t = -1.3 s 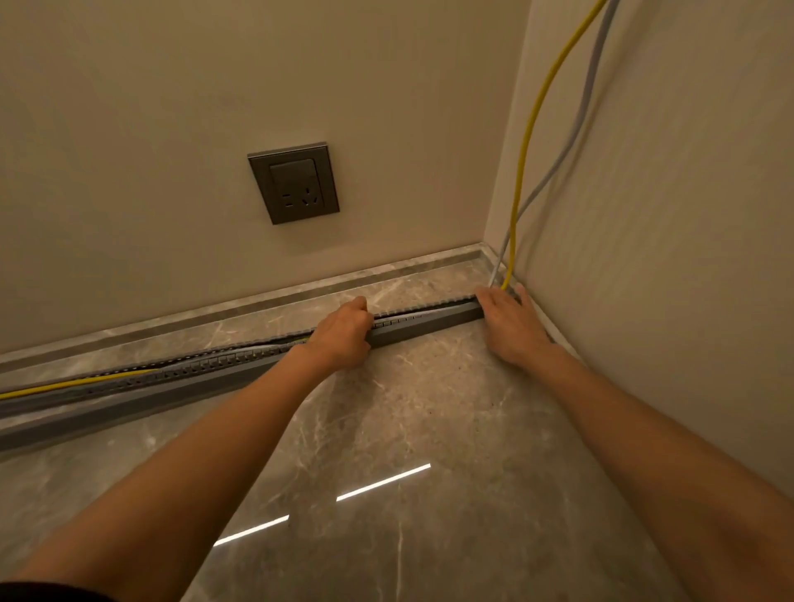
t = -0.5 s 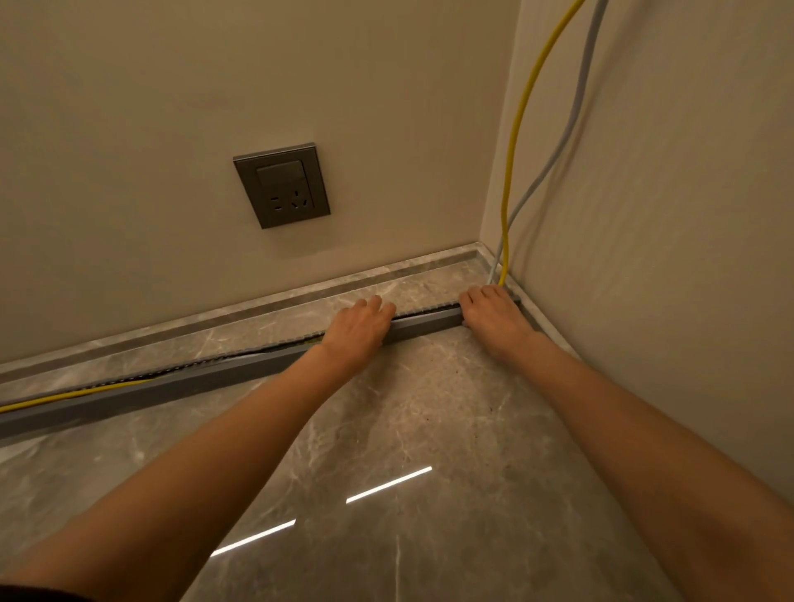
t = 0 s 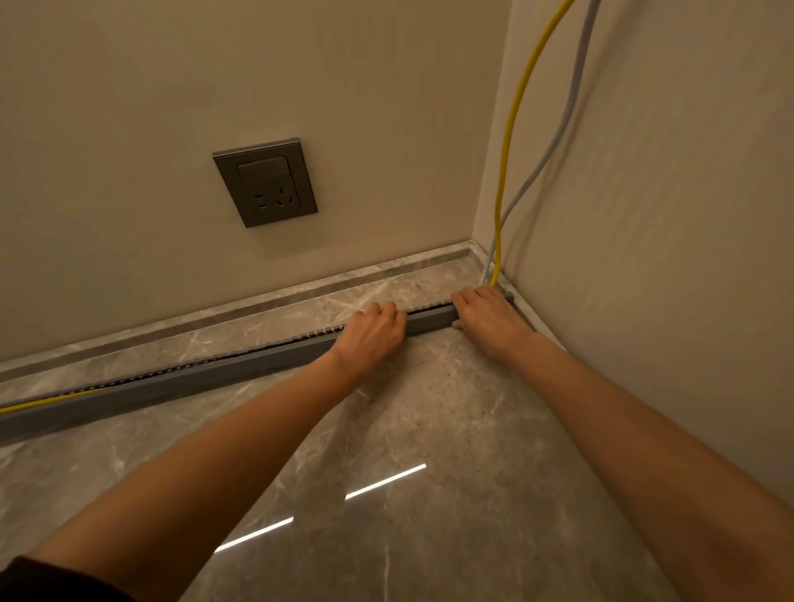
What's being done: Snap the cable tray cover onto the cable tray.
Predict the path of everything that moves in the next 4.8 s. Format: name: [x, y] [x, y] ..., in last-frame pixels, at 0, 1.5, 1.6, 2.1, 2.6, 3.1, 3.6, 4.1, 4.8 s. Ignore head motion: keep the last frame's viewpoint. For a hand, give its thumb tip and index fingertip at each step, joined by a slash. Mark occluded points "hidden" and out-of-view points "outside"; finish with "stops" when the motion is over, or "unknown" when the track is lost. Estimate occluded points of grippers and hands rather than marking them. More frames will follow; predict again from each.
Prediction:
grey cable tray cover: [186, 379] [215, 371] [214, 372] [216, 369] [224, 366] [230, 377] [229, 378] [227, 380] [203, 383]
grey slotted cable tray: [186, 365] [222, 355] [221, 356] [223, 353] [233, 350] [239, 355] [238, 355] [236, 359] [206, 362]
left hand: [391, 321]/[398, 303] [418, 309]/[417, 299] [414, 313]/[418, 303] [425, 307]/[424, 293] [437, 304]/[439, 293] [440, 318]/[437, 302] [440, 323]/[429, 311] [439, 331]/[431, 313] [399, 339]/[394, 319]
right hand: [450, 316]/[452, 294] [462, 320]/[454, 293] [461, 320]/[454, 295] [462, 313]/[460, 299] [464, 312]/[463, 302] [466, 323]/[461, 301] [463, 326]/[458, 305] [460, 327]/[458, 307] [439, 328]/[442, 305]

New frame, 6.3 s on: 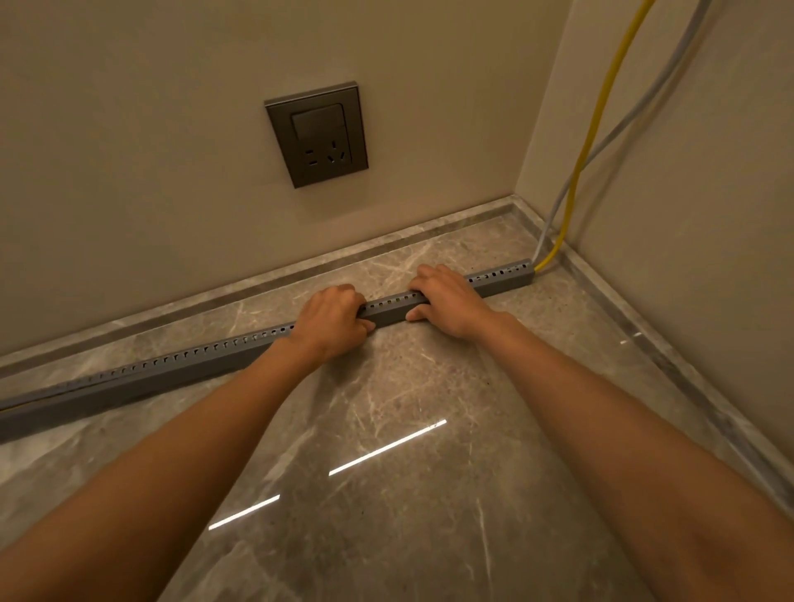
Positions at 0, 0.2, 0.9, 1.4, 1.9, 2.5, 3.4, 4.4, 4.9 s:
grey cable tray cover: [205, 367] [189, 372] [132, 388] [157, 374] [162, 372] [159, 374] [181, 370] [141, 381] [137, 382]
grey slotted cable tray: [205, 350] [189, 354] [131, 369] [156, 356] [160, 355] [157, 356] [186, 354] [139, 366] [135, 367]
left hand: [371, 316]/[362, 305] [364, 320]/[356, 305] [283, 348]/[271, 326] [301, 326]/[292, 312] [300, 330]/[293, 313] [272, 341]/[262, 326] [198, 361]/[197, 343] [117, 382]/[114, 368] [107, 387]/[112, 377]
right hand: [403, 311]/[408, 292] [395, 313]/[399, 288] [299, 338]/[305, 311] [334, 321]/[334, 300] [333, 323]/[338, 301] [296, 333]/[294, 311] [218, 358]/[232, 334] [137, 384]/[157, 355] [136, 386]/[155, 362]

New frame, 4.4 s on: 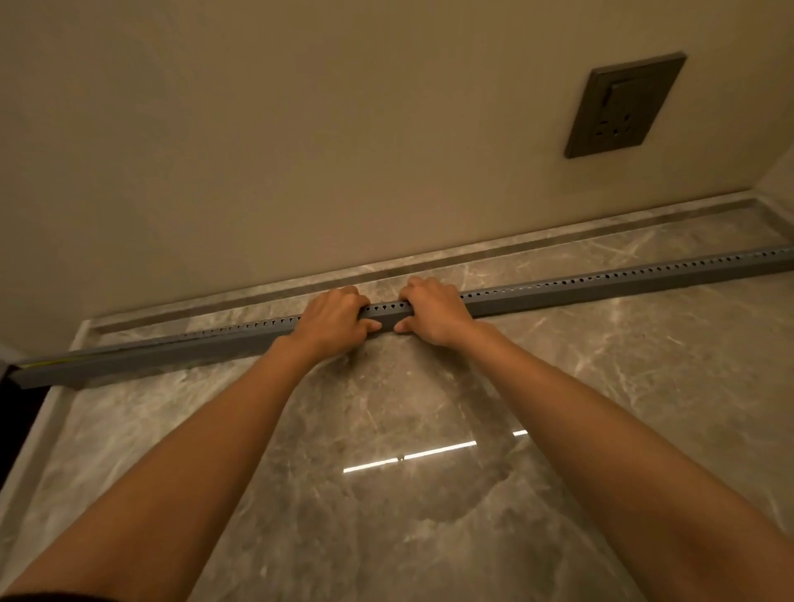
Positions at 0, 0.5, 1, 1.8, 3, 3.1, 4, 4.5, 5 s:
grey cable tray cover: [391, 320] [391, 320] [417, 312] [410, 313] [419, 315] [411, 316] [354, 323] stops
grey slotted cable tray: [391, 307] [389, 307] [412, 302] [400, 303] [407, 302] [398, 303] [332, 312] stops
left hand: [378, 317]/[366, 305] [373, 319]/[367, 312] [287, 331]/[288, 325] [288, 328]/[290, 326] [207, 348]/[212, 332] [189, 350]/[198, 332] [139, 353]/[146, 344] [69, 371]/[83, 347] [69, 361]/[81, 342]
right hand: [392, 321]/[401, 300] [391, 323]/[399, 305] [311, 332]/[326, 320] [320, 335]/[328, 318] [227, 345]/[241, 327] [218, 348]/[233, 331] [150, 353]/[168, 342] [101, 363]/[128, 345] [103, 360]/[127, 343]

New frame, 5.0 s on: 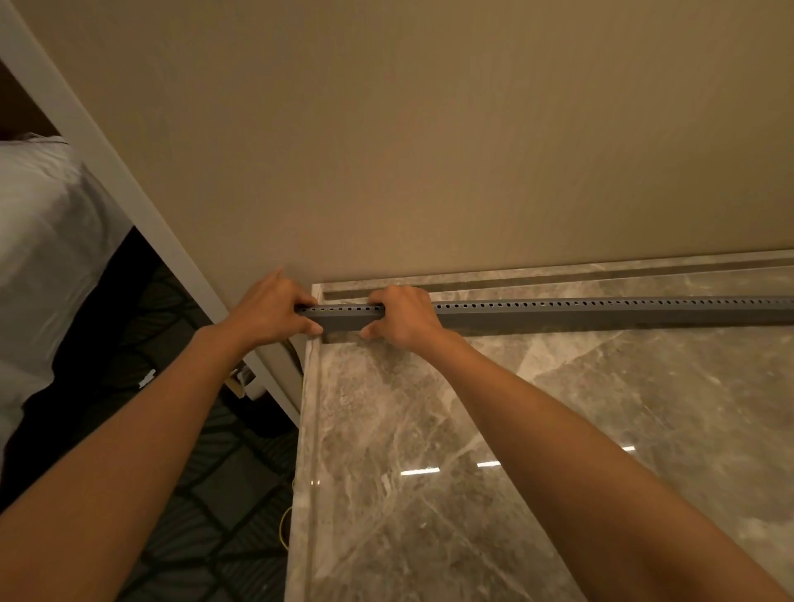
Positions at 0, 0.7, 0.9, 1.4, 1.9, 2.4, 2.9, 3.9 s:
grey cable tray cover: [633, 318] [624, 302] [603, 304] [655, 301] [705, 298] [690, 282] [696, 271] [742, 272]
grey slotted cable tray: [633, 303] [625, 316] [610, 317] [673, 314] [735, 309] [719, 291] [726, 279] [742, 282]
left hand: [320, 322]/[320, 305] [376, 303]/[376, 292] [441, 306]/[436, 298] [676, 310]/[663, 294] [766, 296]/[743, 293] [737, 303]/[735, 297] [736, 280]/[735, 280] outside
right hand: [359, 326]/[371, 312] [535, 327]/[528, 285] [567, 330]/[559, 284] outside/[788, 280] outside outside outside outside

